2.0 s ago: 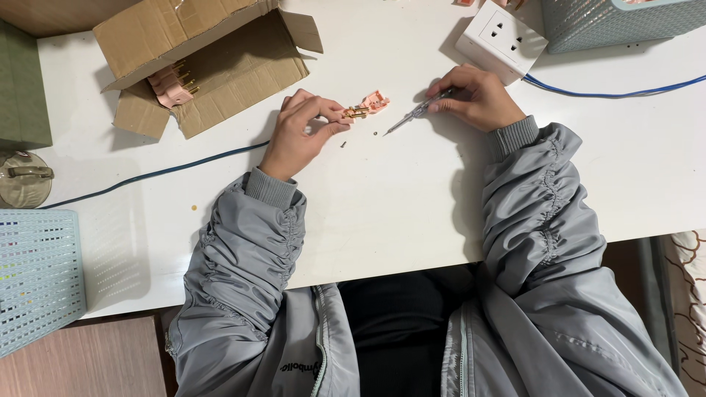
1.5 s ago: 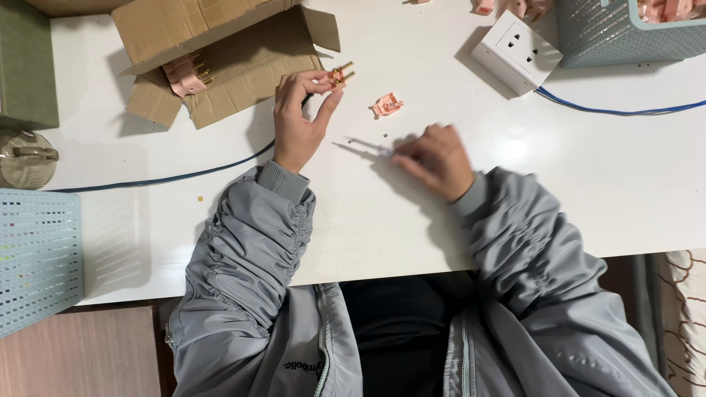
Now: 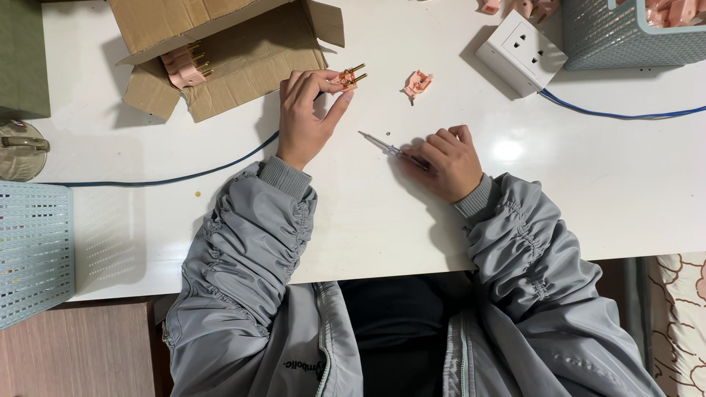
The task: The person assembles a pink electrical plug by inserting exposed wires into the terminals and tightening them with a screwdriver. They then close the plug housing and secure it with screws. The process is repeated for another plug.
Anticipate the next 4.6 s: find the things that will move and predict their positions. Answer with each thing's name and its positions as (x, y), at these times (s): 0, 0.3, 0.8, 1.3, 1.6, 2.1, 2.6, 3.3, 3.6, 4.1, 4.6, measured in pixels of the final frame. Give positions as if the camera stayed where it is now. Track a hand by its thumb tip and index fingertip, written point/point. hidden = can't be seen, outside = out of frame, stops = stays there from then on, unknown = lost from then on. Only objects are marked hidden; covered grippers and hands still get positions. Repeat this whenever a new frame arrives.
clear-handled screwdriver: (395, 151) (408, 131) (449, 108) (431, 103) (418, 113) (444, 114) (453, 88) (464, 68) (439, 66) (422, 96) (419, 101)
pink plug base with brass prongs: (347, 78) (349, 78) (349, 81) (379, 117) (394, 139) (393, 138) (392, 136) (391, 128) stops
pink plug cover: (417, 84) (417, 84) (417, 84) (403, 84) (382, 100) stops
dark blue cable with stripped ends: (176, 180) (178, 179) (179, 179) (181, 172) (187, 173) stops
left hand: (349, 92)/(336, 94) (349, 93)/(338, 94) (351, 93)/(339, 96) (376, 129)/(372, 123) (389, 146)/(386, 142) (393, 149)/(395, 125) (401, 152)/(395, 121) (398, 134)/(393, 111) (396, 137)/(390, 122) stops
right hand: (403, 155)/(410, 154) (420, 134)/(422, 138) (446, 112)/(454, 110) (433, 110)/(444, 111) (417, 120)/(427, 116) (451, 122)/(457, 116) (461, 97)/(466, 91) (465, 72)/(474, 67) (453, 61)/(456, 29) (429, 90)/(446, 68) (418, 98)/(433, 81)

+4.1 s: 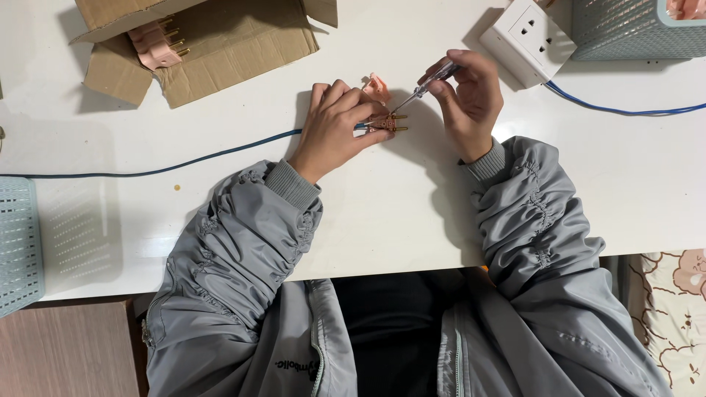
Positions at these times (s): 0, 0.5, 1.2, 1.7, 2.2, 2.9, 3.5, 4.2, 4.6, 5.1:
clear-handled screwdriver: (424, 88) (420, 94) (411, 100) (413, 100) (417, 102) (418, 100) (417, 99) (416, 98) (425, 100) (421, 103)
right hand: (432, 81)/(452, 59) (419, 90)/(437, 72) (423, 97)/(418, 83) (408, 100)/(416, 82) (424, 106)/(422, 80) (442, 96)/(427, 75) (426, 99)/(427, 74) (420, 95)/(425, 72) (421, 98)/(444, 73) (410, 108)/(437, 84)

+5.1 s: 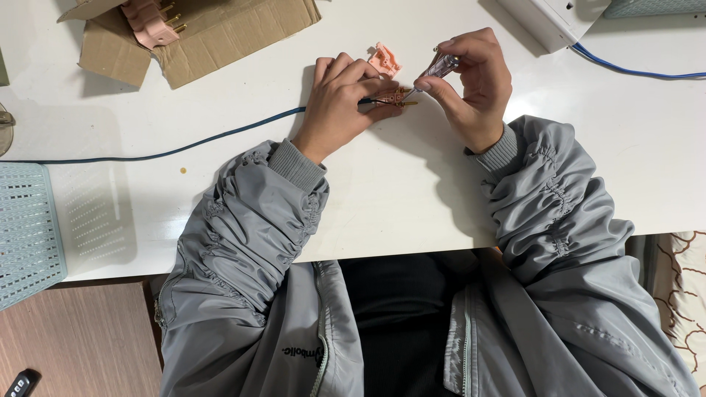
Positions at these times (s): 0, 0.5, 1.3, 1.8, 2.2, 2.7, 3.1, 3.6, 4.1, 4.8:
clear-handled screwdriver: (430, 73) (430, 74) (425, 78) (416, 89) (420, 86) (422, 85) stops
right hand: (418, 79)/(448, 50) (418, 79)/(449, 52) (417, 78)/(435, 47) (417, 90)/(415, 68) (437, 81)/(423, 63) (439, 77)/(425, 65) (426, 86)/(425, 63) (430, 83)/(428, 62) (436, 81)/(435, 53) (441, 80)/(434, 57)

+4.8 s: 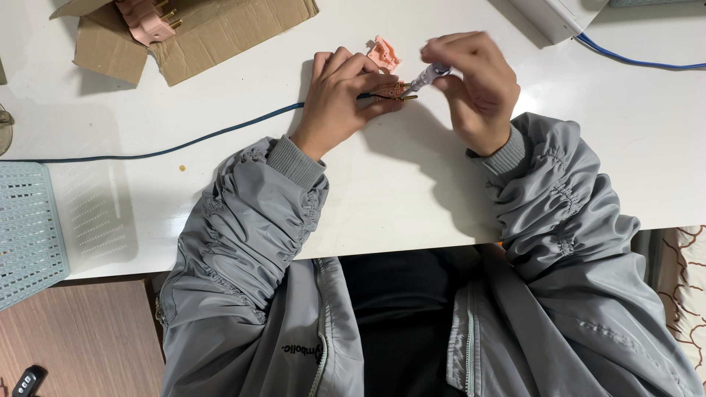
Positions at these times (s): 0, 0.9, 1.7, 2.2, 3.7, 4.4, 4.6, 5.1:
clear-handled screwdriver: (426, 76) (458, 34) (466, 8) stops
dark blue cable with stripped ends: (176, 148) (175, 148) (174, 153) (170, 156) (156, 162) (156, 160) (158, 162) (169, 155)
left hand: (404, 104)/(397, 82) (403, 103)/(398, 66) (366, 95)/(357, 98) (361, 96)/(352, 94) (345, 97)/(332, 111) (348, 102)/(334, 115) (346, 101)/(338, 113) (346, 98)/(333, 110)
right hand: (441, 74)/(433, 49) (497, 21)/(485, 7) (427, 84)/(423, 57) (391, 106)/(402, 79) (396, 94)/(397, 69) (400, 96)/(395, 93) (400, 95)/(404, 92) (402, 90)/(421, 94)

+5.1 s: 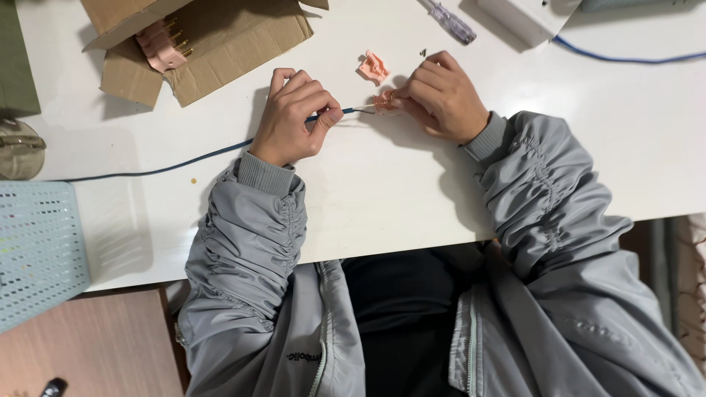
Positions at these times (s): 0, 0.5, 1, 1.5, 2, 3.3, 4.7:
left hand: (340, 106)/(329, 118) (339, 106)/(326, 119) (347, 113)/(336, 126) (334, 100)/(324, 116) (338, 101)/(328, 114) (336, 99)/(322, 110) (283, 50)/(279, 59)
right hand: (393, 97)/(411, 99) (413, 94)/(413, 91) (383, 112)/(388, 104) (417, 82)/(420, 88) (367, 101)/(375, 97) (370, 106)/(379, 87) (428, 45)/(435, 57)

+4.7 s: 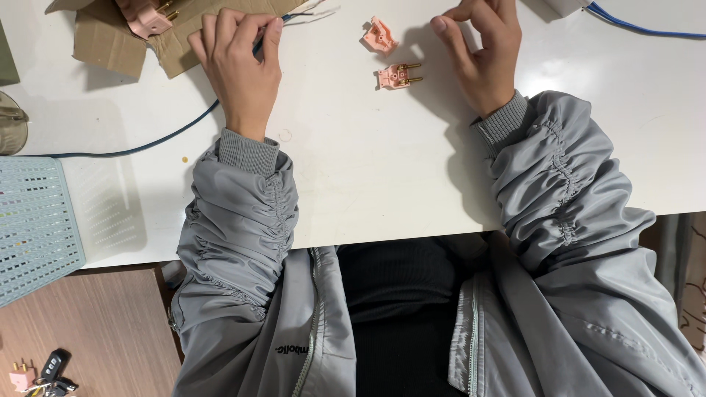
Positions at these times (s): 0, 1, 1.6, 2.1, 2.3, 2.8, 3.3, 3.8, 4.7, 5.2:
pink plug cover: (379, 36) (379, 36) (379, 36) (379, 36) (379, 36) (379, 36) (379, 36) (379, 36) (389, 39) (397, 43)
dark blue cable with stripped ends: (163, 139) (180, 126) stops
small pink plug insert with holes: hidden hidden (397, 52) (408, 58) (403, 63) (402, 72) (400, 73) (399, 73) hidden hidden
left hand: (277, 17)/(273, 27) (381, 34)/(379, 26) (393, 50)/(392, 46) (402, 66)/(394, 62) (406, 72)/(392, 65) (400, 76)/(393, 58) (392, 87)/(387, 63) (384, 84)/(385, 61) (372, 38)/(377, 33) (378, 42)/(379, 26)
right hand: (442, 14)/(450, 29) (447, 14)/(433, 7) (413, 54)/(408, 48) (418, 55)/(412, 50) (408, 70)/(402, 50) (402, 89)/(399, 61) (402, 87)/(398, 62) (402, 86)/(401, 63) (429, 27)/(425, 18) (402, 45)/(409, 28)

